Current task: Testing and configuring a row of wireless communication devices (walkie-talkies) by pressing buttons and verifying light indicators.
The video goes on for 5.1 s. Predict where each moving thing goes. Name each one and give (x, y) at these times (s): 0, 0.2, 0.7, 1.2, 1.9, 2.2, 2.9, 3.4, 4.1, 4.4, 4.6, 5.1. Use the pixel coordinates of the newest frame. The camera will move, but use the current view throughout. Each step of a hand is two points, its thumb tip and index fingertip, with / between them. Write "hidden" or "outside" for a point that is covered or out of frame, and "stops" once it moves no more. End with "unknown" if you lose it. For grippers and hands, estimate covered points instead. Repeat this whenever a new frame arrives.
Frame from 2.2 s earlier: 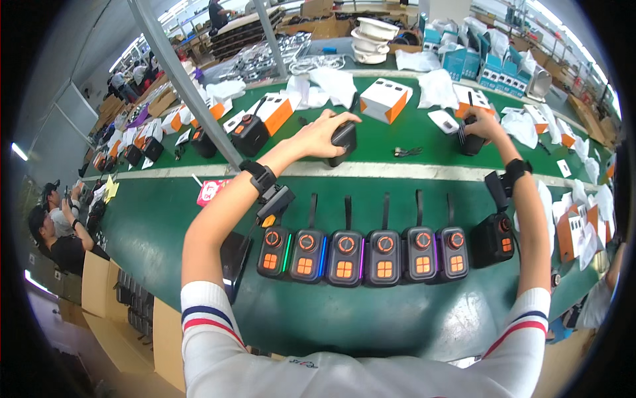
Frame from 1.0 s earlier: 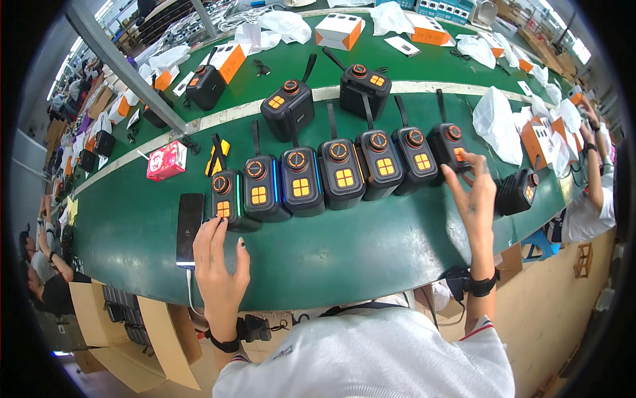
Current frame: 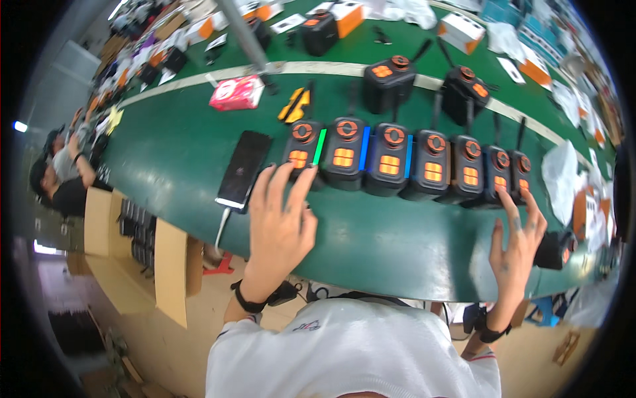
left hand: (299, 208)/(308, 169) (301, 212)/(311, 172) (314, 213)/(330, 165) (301, 215)/(319, 171) (303, 219)/(323, 175) unknown
right hand: (507, 226)/(504, 192) (507, 224)/(503, 189) (505, 226)/(504, 191) (501, 228)/(498, 191) (502, 234)/(499, 193) (505, 231)/(500, 190) (447, 226)/(446, 186) (439, 220)/(429, 181) (442, 225)/(431, 182) (443, 228)/(431, 181) (445, 226)/(433, 180) (481, 212)/(484, 139)

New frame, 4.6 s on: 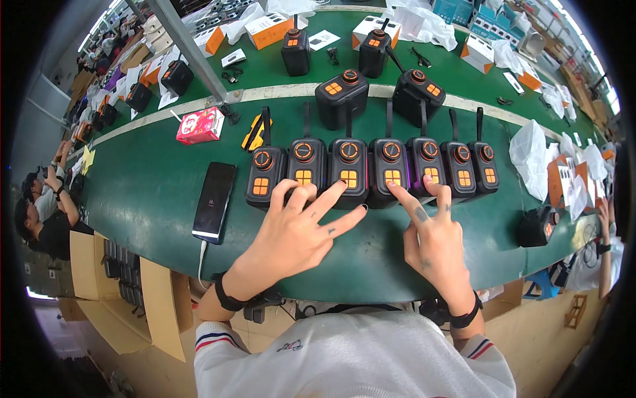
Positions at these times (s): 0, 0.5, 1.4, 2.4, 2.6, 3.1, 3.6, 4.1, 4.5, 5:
black speaker with orange buttons: (265, 176) (262, 171) (216, 125) (272, 46) stops
black speaker with orange buttons: (306, 166) (305, 172) (252, 118) (295, 37) stops
black speaker with orange buttons: (348, 170) (348, 170) (348, 170) (348, 170) (334, 177) (303, 181) (211, 62) (228, 66) (225, 67) (223, 69)
black speaker with orange buttons: (389, 170) (389, 170) (389, 170) (389, 170) (369, 175) (340, 184) (239, 51) (251, 53) (246, 57) (248, 59)
black speaker with orange buttons: (425, 167) (425, 167) (425, 167) (410, 162) (400, 166) (376, 180) (454, 52) (440, 55) (440, 44) (440, 44)
black speaker with orange buttons: (458, 169) (457, 172) (462, 66) (466, 59) stops
black speaker with orange buttons: (483, 167) (483, 168) (479, 82) (484, 69) stops
black speaker with orange buttons: (374, 54) (374, 54) (374, 54) (374, 54) (374, 54) (374, 54) (374, 54) (374, 54) (399, 49) (347, 30)
left hand: (326, 231)/(360, 212) (306, 209)/(307, 132) (266, 148)/(235, 90) (354, 152)/(357, 72) (356, 209)/(364, 136) (330, 219)/(351, 165) (242, 75)/(242, 28) (253, 67)/(250, 34) (247, 71)/(252, 37) (254, 70)/(254, 35)
right hand: (418, 227)/(397, 184) (453, 207)/(446, 136) (461, 77)/(465, 45) (399, 217)/(380, 142) (380, 210)/(370, 143) (384, 216)/(369, 143) (463, 70)/(464, 40) (461, 75)/(458, 42) (422, 59)/(437, 40) (397, 55)/(388, 33)

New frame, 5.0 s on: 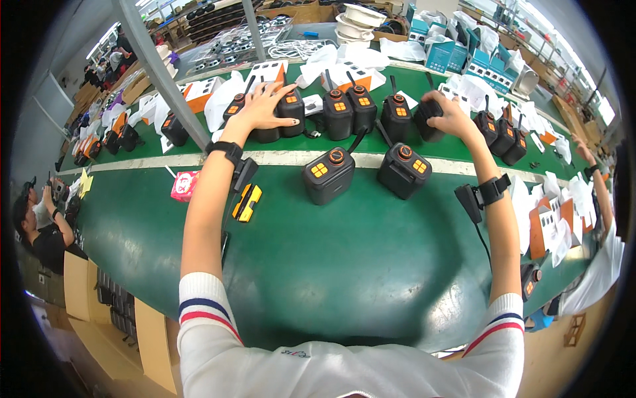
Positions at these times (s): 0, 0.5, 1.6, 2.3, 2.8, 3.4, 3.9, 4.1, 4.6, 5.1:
black speaker with orange buttons: (290, 113) (280, 122) stops
black speaker with orange buttons: (329, 175) (328, 176) (281, 256) (281, 256) (281, 256) (226, 274) (226, 272) (221, 284) (349, 257) (317, 218)
black speaker with orange buttons: (404, 171) (404, 171) (404, 171) (404, 171) (284, 182) (212, 210) stops
black speaker with orange buttons: (429, 119) (416, 119) (422, 121) (394, 154) (358, 191) (315, 229) (304, 229) (296, 235) (277, 233) (277, 233)
black speaker with orange buttons: (396, 117) (393, 117) (399, 119) (367, 166) (322, 201) (282, 241) (271, 244) (267, 242) (239, 232) (239, 232)
black speaker with orange buttons: (237, 109) (237, 109) (235, 130) (259, 210) (183, 224) stops
left hand: (293, 125)/(295, 87) (334, 199)/(337, 151) (249, 143)/(244, 109) (275, 213)/(273, 188) (277, 201)/(273, 160) (244, 190)/(253, 151) (284, 266)/(330, 207) (267, 259)/(320, 212) (216, 257)/(242, 203) (178, 250)/(172, 192)
right hand: (433, 124)/(425, 102) (394, 101)/(408, 99) (398, 119)/(423, 110) (360, 176)/(384, 146) (307, 219)/(347, 184) (219, 313)/(223, 280) (226, 296)/(215, 278) (232, 303)/(218, 289) (336, 276)/(345, 264) (441, 285)/(469, 276)

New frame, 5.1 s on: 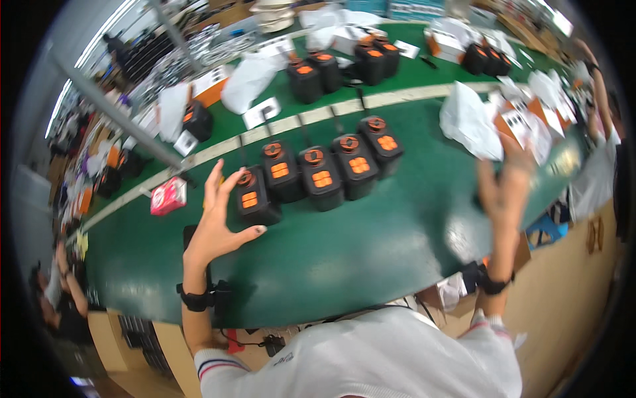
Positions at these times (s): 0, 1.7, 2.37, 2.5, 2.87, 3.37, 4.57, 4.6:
black speaker with orange buttons: (381, 144) (381, 144) (381, 144) (381, 144) (381, 144) (381, 144) (363, 179) (363, 179)
black speaker with orange buttons: (281, 171) (281, 171) (281, 171) (281, 171) (281, 171) (281, 171) (264, 220) (263, 221)
black speaker with orange buttons: (355, 165) (355, 165) (355, 165) (355, 165) (355, 165) (355, 165) (345, 201) (345, 202)
black speaker with orange buttons: (254, 196) (254, 196) (254, 196) (254, 196) (254, 196) (254, 196) (236, 231) (235, 232)
black speaker with orange buttons: (492, 194) (224, 287) (138, 353) (131, 336) (144, 337) hidden hidden hidden
left hand: (259, 230)/(240, 169) (241, 320)/(179, 298) (142, 334)/(137, 354) (137, 321)/(127, 338) (146, 326)/(146, 336) (199, 221)/(191, 196) (280, 261)/(275, 205) (280, 258)/(276, 206)
right hand: (487, 158)/(499, 146) (341, 302)/(317, 269) (336, 290)/(313, 257) (346, 282)/(327, 242) (337, 281)/(325, 245) (409, 173)/(410, 113) (344, 257)/(323, 204) (338, 266)/(312, 216)

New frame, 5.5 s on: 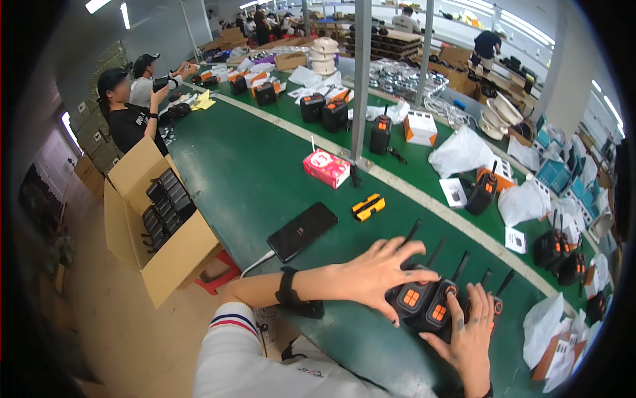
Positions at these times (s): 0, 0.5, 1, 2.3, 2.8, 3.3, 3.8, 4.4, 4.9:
black speaker with orange buttons: (414, 293) (416, 275) stops
black speaker with orange buttons: (391, 279) (390, 262) stops
left hand: (392, 318)/(433, 278) (385, 309)/(397, 262) (372, 310)/(388, 280) (375, 308)/(401, 290) (363, 304)/(395, 292) (372, 303)/(398, 294) (370, 302)/(400, 295) (378, 302)/(408, 291) (378, 300)/(408, 289)
right hand: (426, 336)/(456, 294) (476, 330)/(499, 312) (453, 351)/(476, 332) (446, 342)/(462, 323) (436, 347)/(456, 326) (442, 342)/(459, 325) (442, 342)/(459, 325) (444, 342)/(466, 320) (438, 338)/(461, 316)

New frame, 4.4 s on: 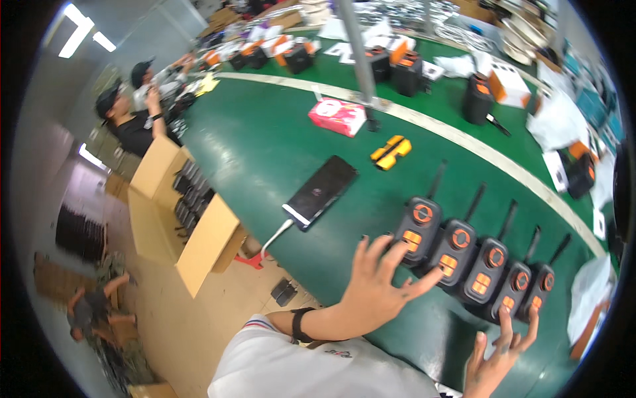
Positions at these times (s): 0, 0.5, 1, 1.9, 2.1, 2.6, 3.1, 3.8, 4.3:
black speaker with orange buttons: (406, 74) (406, 74) (406, 74) (406, 74) (406, 74) (456, 87) (436, 97) (444, 96) (354, 196)
black speaker with orange buttons: (376, 65) (376, 65) (376, 65) (376, 65) (376, 65) (376, 65) (430, 75) (435, 73) (330, 168)
left hand: (405, 281)/(440, 270) (406, 279)/(440, 267) (408, 283)/(437, 272) (392, 280)/(424, 267) (390, 278)/(410, 244) (468, 92)/(447, 71) (438, 101)/(435, 69) (439, 119)/(433, 73) (360, 209)/(342, 161)
right hand: (484, 329)/(510, 305) (477, 325)/(505, 301) (467, 331)/(505, 304) (461, 330)/(500, 304) (442, 324)/(471, 290) (436, 324)/(466, 295) (432, 322)/(462, 292) (439, 317)/(469, 285) (431, 318)/(461, 285)

